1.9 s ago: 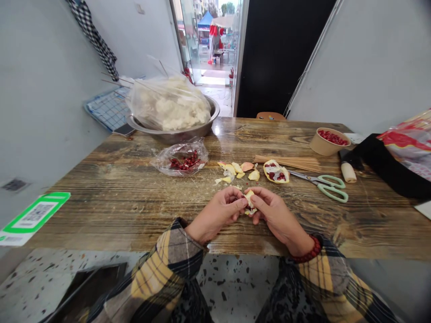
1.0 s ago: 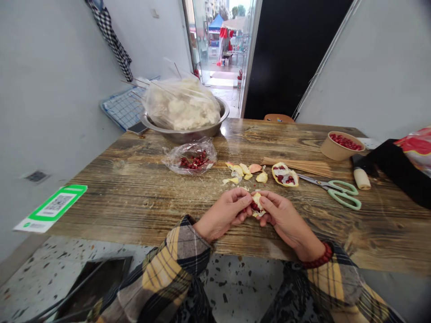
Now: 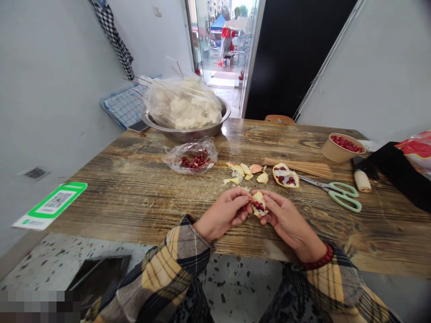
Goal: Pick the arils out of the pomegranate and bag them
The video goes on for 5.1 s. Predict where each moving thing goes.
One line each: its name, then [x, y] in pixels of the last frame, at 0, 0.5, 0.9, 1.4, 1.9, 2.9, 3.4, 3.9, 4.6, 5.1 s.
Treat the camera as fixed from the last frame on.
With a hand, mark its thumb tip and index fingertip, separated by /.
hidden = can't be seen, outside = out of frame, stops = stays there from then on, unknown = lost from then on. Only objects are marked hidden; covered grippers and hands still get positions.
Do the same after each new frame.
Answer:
small pomegranate piece: [259, 204] [264, 193] [263, 193] [258, 198] [255, 200] [256, 197] [254, 198] [255, 196] [257, 194] [254, 196]
handful of red arils: [240, 212] [239, 203] hidden hidden hidden hidden hidden [237, 205] [236, 203] [236, 211]
left hand: [254, 197]/[251, 201] [248, 193]/[247, 199] [261, 203]/[255, 206] [257, 199]/[251, 205] [249, 198]/[246, 204] [253, 194]/[248, 203] [250, 198]/[249, 201] [246, 197]/[247, 196] [243, 185]/[249, 195] [253, 194]/[250, 200]
right hand: [261, 198]/[254, 195] [270, 192]/[269, 187] [268, 191]/[268, 187] [264, 197]/[263, 193] [262, 198]/[258, 195] [263, 197]/[258, 193] [261, 198]/[257, 195] [262, 197]/[259, 193] [263, 196]/[263, 191] [259, 200]/[259, 193]

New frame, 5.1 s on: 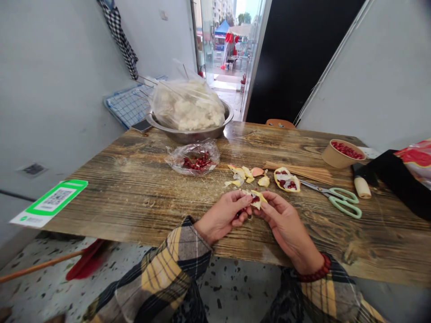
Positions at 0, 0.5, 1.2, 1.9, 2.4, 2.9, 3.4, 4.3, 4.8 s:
small pomegranate piece: [257, 199] [254, 201] [262, 196] [255, 199] [255, 200] [257, 196] [260, 197] [270, 193] [266, 195]
handful of red arils: [238, 214] [239, 211] [240, 208] hidden hidden [240, 209] [201, 159] stops
left hand: [256, 197]/[252, 202] [256, 202]/[249, 200] [252, 198]/[249, 200] [258, 200]/[251, 203] [257, 202]/[251, 202] [254, 199]/[248, 201] [209, 152]/[203, 153] [237, 179]/[237, 176] [264, 195]/[258, 192]
right hand: [261, 203]/[261, 196] [260, 204]/[258, 198] [266, 197]/[265, 194] [258, 204]/[259, 198] [258, 204]/[258, 198] [262, 199]/[261, 196] [267, 200]/[263, 196] [276, 197]/[272, 193] [273, 196]/[267, 191]

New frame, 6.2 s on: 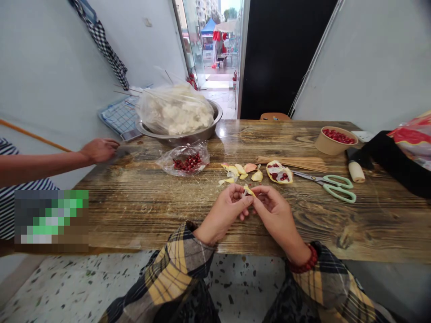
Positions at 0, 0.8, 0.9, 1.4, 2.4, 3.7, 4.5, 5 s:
small pomegranate piece: [248, 192] [249, 195] [248, 195] [250, 195] [250, 197] [246, 201] [248, 183] [248, 183]
left hand: [255, 198]/[248, 195] [250, 194]/[249, 196] [253, 194]/[248, 196] [244, 193]/[245, 193] [249, 192]/[246, 199] [245, 201]/[244, 201] [239, 191]/[240, 195] [224, 177]/[225, 182]
right hand: [252, 197]/[251, 192] [252, 196]/[251, 194] [252, 197]/[251, 194] [255, 195]/[252, 193] [252, 197]/[251, 197] [248, 200]/[248, 201] [258, 180]/[255, 173] [262, 183]/[257, 179]

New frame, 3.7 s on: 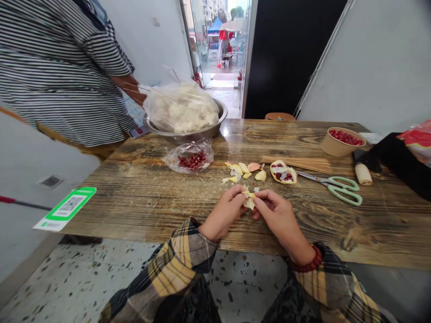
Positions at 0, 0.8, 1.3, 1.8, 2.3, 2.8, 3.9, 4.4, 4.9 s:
small pomegranate piece: [249, 199] [251, 181] [251, 181] [251, 181] [251, 181] [251, 181] hidden hidden hidden
large pomegranate piece: [284, 173] [284, 173] [284, 173] [284, 173] [284, 173] [281, 171] [240, 182] [244, 193] [243, 189]
left hand: [248, 199]/[248, 199] [242, 188]/[244, 193] [228, 174]/[229, 179] [198, 148]/[199, 150] [216, 155]/[215, 152] [241, 175]/[242, 175] [227, 173]/[244, 172] [236, 178]/[251, 180] [231, 177]/[247, 177]
right hand: [252, 198]/[252, 199] [261, 179]/[259, 172] [265, 182]/[261, 178] [265, 183]/[260, 180] [302, 167]/[297, 160] [285, 173]/[285, 164] [258, 187]/[250, 180] [251, 197]/[244, 197] [273, 179]/[266, 176]

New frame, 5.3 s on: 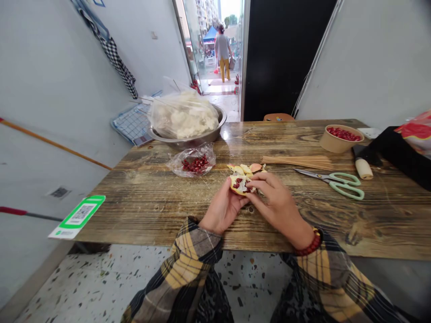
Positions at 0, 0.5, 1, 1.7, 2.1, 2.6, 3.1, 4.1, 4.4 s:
large pomegranate piece: [242, 185] [242, 185] [245, 185] [248, 192] [249, 202] [259, 179] [260, 178] [261, 183] [261, 182]
left hand: [232, 177]/[245, 173] [235, 178]/[243, 174] [232, 178]/[245, 174] [235, 178]/[247, 177] [237, 177]/[252, 184] [252, 186]/[251, 192] [256, 186]/[251, 190] [262, 193]/[256, 194] [256, 192]/[251, 193]
right hand: [251, 193]/[246, 187] [248, 192]/[245, 194] [268, 178]/[266, 179] [265, 179]/[253, 177] [251, 191]/[241, 184] [266, 177]/[263, 171] [255, 179]/[259, 169] [263, 176]/[260, 179] [262, 177]/[259, 175]

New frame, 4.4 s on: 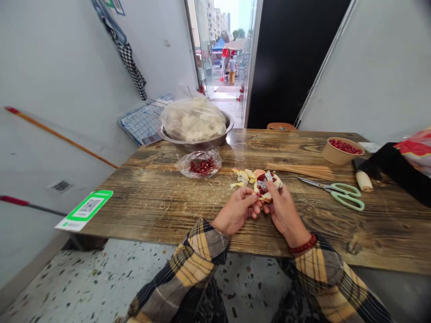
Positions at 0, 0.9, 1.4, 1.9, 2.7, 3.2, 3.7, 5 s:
left hand: [263, 195]/[256, 196] [262, 194]/[254, 194] [255, 190]/[256, 193] [258, 195]/[254, 194] [255, 189]/[251, 194] [260, 191]/[256, 199] [261, 193]/[256, 199] [254, 187]/[251, 191]
right hand: [268, 182]/[265, 180] [269, 181]/[271, 179] [267, 183]/[273, 177] [269, 182]/[268, 180] [265, 185]/[271, 177] [265, 185]/[263, 181] [267, 183]/[264, 184] [259, 192]/[271, 176]

